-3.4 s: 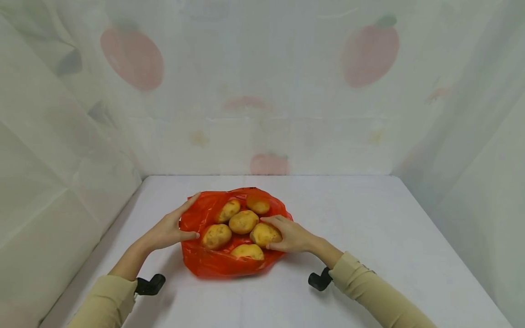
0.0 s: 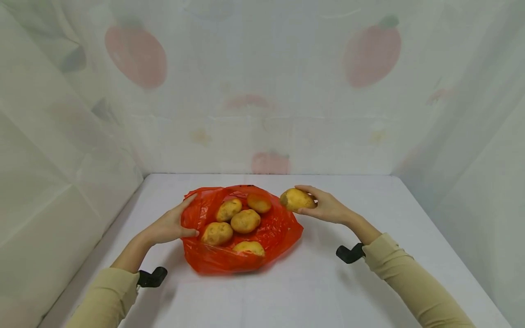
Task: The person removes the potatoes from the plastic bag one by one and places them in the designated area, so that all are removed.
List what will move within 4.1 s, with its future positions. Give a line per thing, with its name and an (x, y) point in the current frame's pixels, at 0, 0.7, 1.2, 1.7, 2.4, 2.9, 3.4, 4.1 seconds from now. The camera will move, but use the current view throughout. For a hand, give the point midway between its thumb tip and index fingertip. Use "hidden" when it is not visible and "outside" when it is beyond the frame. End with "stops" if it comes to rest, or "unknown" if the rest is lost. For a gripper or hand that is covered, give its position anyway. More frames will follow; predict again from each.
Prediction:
right hand: (292, 201) (293, 194) (292, 194) (293, 195) (293, 195) (289, 194) (290, 194) (291, 190)

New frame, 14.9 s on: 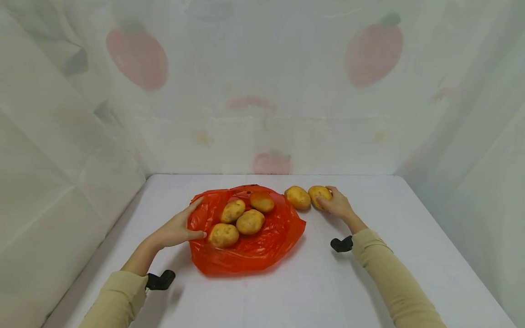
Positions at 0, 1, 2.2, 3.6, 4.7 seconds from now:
right hand: (318, 193) (317, 192) (316, 193) (294, 187) (255, 206)

